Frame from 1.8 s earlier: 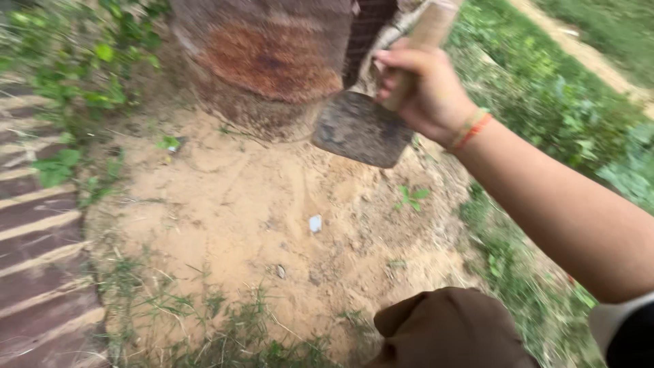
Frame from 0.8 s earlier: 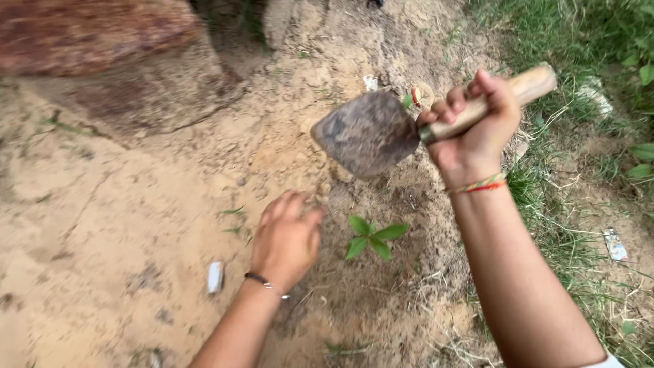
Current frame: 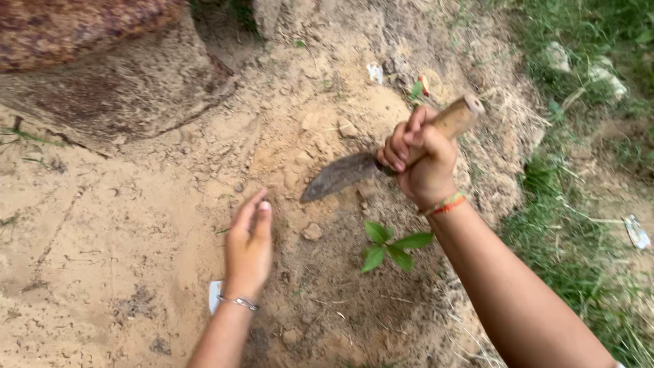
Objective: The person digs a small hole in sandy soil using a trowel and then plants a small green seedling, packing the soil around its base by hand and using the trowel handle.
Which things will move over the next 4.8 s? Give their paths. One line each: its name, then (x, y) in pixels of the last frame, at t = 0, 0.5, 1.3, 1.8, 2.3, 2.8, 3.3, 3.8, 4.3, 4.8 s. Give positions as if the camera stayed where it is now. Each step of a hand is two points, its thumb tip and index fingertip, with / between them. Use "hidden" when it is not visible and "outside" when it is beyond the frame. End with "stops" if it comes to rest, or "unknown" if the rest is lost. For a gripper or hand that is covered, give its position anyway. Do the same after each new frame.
metal trowel with wooden handle: (376, 164) (384, 158) (358, 182) (348, 195) (327, 204) (325, 206) (333, 197) (319, 229) (321, 218) (338, 211)
left hand: (272, 203)/(273, 186) (270, 191)/(270, 175) (255, 192)/(270, 176) (232, 196)/(263, 175) (192, 203)/(238, 176) (230, 197)/(248, 196) (307, 277)/(294, 279) (284, 280)/(296, 262) (288, 271)/(295, 260) (268, 264)/(263, 254)
right hand: (419, 120)/(423, 133) (441, 112)/(444, 128) (406, 128)/(412, 144) (388, 136)/(399, 150) (360, 144)/(370, 153) (360, 141)/(377, 154) (379, 141)/(389, 147) (368, 173)/(376, 181) (370, 167)/(377, 177) (390, 162)/(396, 163)

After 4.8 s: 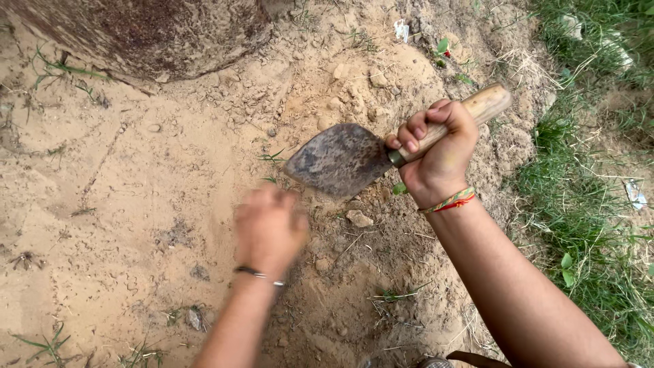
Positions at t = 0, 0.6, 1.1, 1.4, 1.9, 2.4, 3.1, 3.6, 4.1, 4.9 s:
metal trowel with wooden handle: (378, 158) (378, 158) (365, 173) (371, 160) (362, 180) (417, 135) (402, 121) (368, 128) (352, 135) (348, 138)
left hand: (300, 215)/(295, 206) (313, 223)/(320, 213) (321, 222)/(321, 214) (323, 219)/(323, 213) (323, 218)/(323, 212) (213, 183)/(212, 194) (289, 178)/(279, 162) (289, 168)/(283, 153) (290, 165)/(285, 153) (291, 162)/(291, 150)
right hand: (433, 110)/(438, 112) (431, 115)/(435, 121) (415, 128)/(417, 140) (418, 121)/(420, 132) (405, 133)/(409, 144) (487, 87)/(489, 99) (449, 45)/(440, 68) (408, 108)/(410, 120) (383, 109)/(383, 123) (380, 110)/(383, 128)

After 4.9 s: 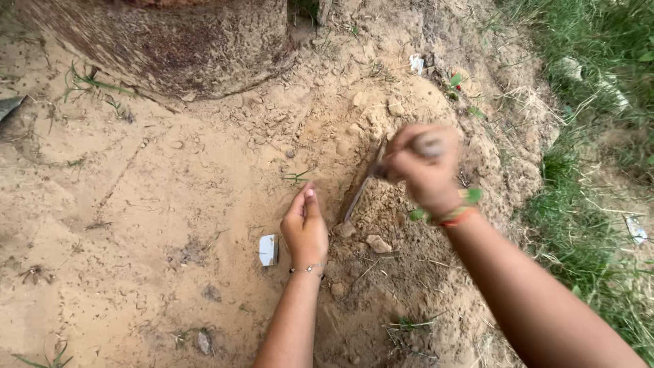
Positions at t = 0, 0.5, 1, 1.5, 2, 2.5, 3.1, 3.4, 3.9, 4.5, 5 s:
metal trowel with wooden handle: (374, 170) (408, 156) (337, 124) (287, 99) (306, 122) (303, 158) (281, 155) (284, 165) (290, 157) (306, 145) (294, 152)
small green grass sprig: (297, 177) (297, 177) hidden hidden hidden (286, 203) (281, 202) (283, 205) (283, 204) (288, 206) hidden
left hand: (310, 192)/(309, 181) (309, 206)/(295, 181) (288, 205)/(288, 203) (289, 204)/(291, 205) (292, 200)/(292, 201) (292, 202)/(294, 206) (290, 208)/(291, 205) (291, 207)/(294, 205) (289, 208)/(294, 204) (298, 204)/(296, 206) (307, 193)/(299, 204)
right hand: (404, 145)/(407, 162) (472, 122)/(472, 144) (405, 45)/(414, 70) (340, 11)/(339, 23) (391, 72)/(378, 91) (359, 83)/(365, 94) (326, 92)/(326, 109) (325, 96)/(325, 110) (331, 94)/(336, 105) (356, 85)/(359, 101) (314, 108)/(318, 118)

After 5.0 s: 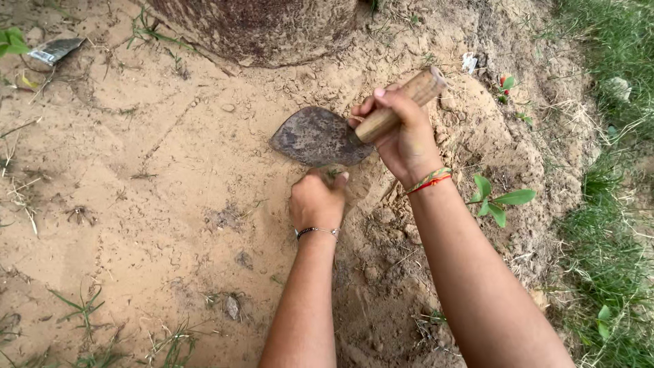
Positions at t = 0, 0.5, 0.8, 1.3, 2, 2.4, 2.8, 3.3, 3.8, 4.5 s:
metal trowel with wooden handle: (349, 133) (357, 124) (344, 140) (354, 137) (367, 122) (363, 115) (355, 125) (345, 110) (348, 122) (349, 131)
left hand: (342, 178)/(331, 189) (328, 179)/(326, 178) (322, 169)/(321, 170) (343, 177)/(321, 163) (325, 179)/(329, 168) (332, 180)/(330, 164) (336, 184)/(332, 170) (335, 183)/(332, 169) (337, 188)/(333, 173) (327, 180)/(327, 166)
right hand: (380, 90)/(379, 101) (398, 77)/(406, 95) (376, 91)/(380, 106) (394, 100)/(397, 110) (419, 86)/(418, 100) (405, 71)/(404, 83) (383, 78)/(385, 92) (379, 76)/(383, 88) (381, 78)/(385, 88) (374, 80)/(376, 93)

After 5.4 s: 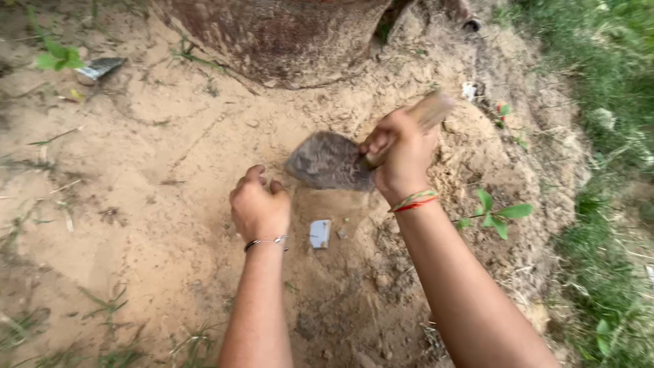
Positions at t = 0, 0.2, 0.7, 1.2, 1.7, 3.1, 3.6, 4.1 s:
metal trowel with wooden handle: (360, 160) (375, 147) (351, 177) (347, 193) (394, 169) (352, 172) (354, 182) (335, 186)
small white foil packet: (320, 234) (320, 234) (320, 234) (320, 234) (304, 256) hidden outside (75, 304)
left hand: (272, 186)/(261, 171) (279, 185)/(269, 176) (274, 171)/(266, 168) (270, 165)/(263, 162) (303, 218)/(304, 215) (210, 225)/(218, 218) outside (215, 241)/(210, 226)
right hand: (389, 118)/(398, 127) (416, 114)/(421, 130) (393, 138)/(408, 134) (383, 148)/(392, 158) (442, 126)/(444, 135) (391, 134)/(395, 146) (388, 137)/(391, 144) (360, 143)/(369, 149)

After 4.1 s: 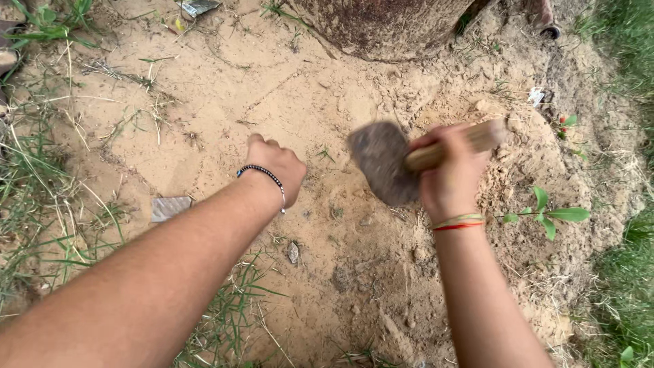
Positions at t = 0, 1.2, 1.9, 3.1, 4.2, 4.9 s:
metal trowel with wooden handle: (407, 162) (397, 168) (530, 54) (489, 161) (527, 161) (532, 158)
small green grass sprig: (325, 154) (325, 154) hidden hidden hidden (397, 161)
left hand: (281, 193)/(278, 179) (282, 204)/(282, 177) (330, 153)/(333, 145) (402, 178)/(397, 166) (397, 152)/(389, 143) (397, 161)/(391, 148)
right hand: (441, 124)/(449, 131) (425, 134)/(435, 139) outside/(631, 0) (496, 143)/(505, 156) (583, 110)/(571, 139) (641, 110)/(576, 146)

